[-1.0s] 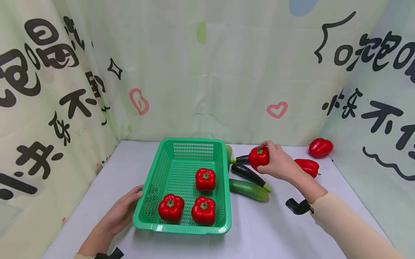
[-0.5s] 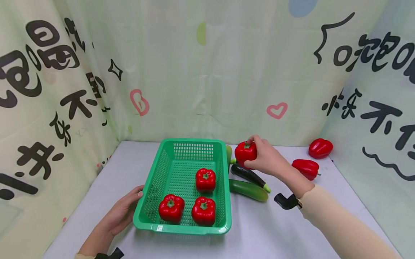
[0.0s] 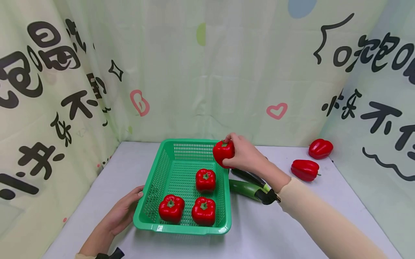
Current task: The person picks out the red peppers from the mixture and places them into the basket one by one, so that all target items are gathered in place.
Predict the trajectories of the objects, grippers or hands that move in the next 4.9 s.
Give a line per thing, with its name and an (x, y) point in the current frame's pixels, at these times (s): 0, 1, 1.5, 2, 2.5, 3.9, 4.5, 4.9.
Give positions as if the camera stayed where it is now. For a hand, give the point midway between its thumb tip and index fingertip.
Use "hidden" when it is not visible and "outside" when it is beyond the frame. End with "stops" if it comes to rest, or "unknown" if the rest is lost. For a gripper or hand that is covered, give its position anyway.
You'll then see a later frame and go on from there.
red bell pepper: (224, 153) (184, 164) (180, 171) (179, 177) (178, 181) (175, 185) stops
right hand: (230, 152) (192, 161) (187, 167) (186, 175) (185, 177) (213, 155) (247, 156) (276, 161)

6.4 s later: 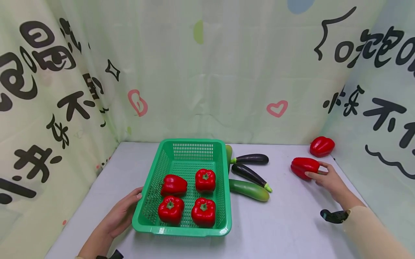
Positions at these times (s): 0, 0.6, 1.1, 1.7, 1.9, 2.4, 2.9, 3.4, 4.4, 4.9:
red bell pepper: (305, 168) (305, 168) (301, 165) (290, 163) (287, 162) (278, 158) (260, 151) (242, 147) (214, 144) (204, 151)
right hand: (317, 167) (318, 164) (312, 158) (297, 155) (295, 154) (284, 151) (267, 144) (249, 139) (218, 136) (209, 144)

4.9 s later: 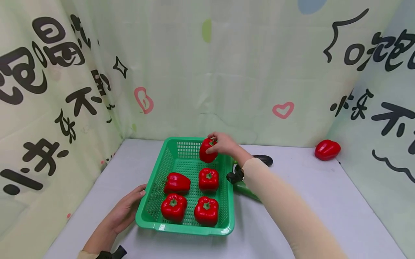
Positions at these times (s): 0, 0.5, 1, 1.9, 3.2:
right hand: (213, 144) (212, 152) (211, 153) (222, 143) (298, 149)

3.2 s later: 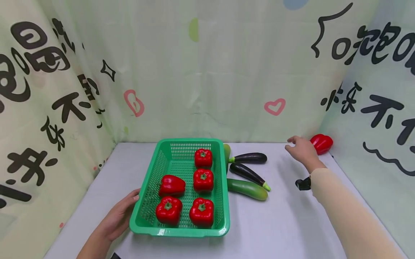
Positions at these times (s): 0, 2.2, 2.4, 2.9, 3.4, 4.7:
red bell pepper: (321, 144) (321, 144) (321, 144) (319, 143) hidden (302, 147)
right hand: (291, 145) (311, 155) (310, 158) (312, 152) unknown

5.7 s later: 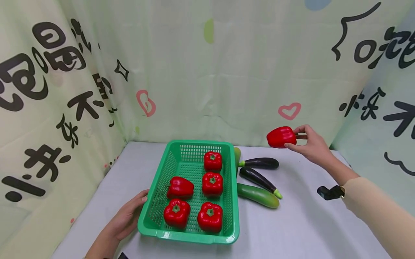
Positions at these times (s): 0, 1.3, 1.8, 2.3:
red bell pepper: (281, 137) (201, 147) (188, 156) (189, 161)
right hand: (293, 139) (210, 145) (196, 154) (196, 158)

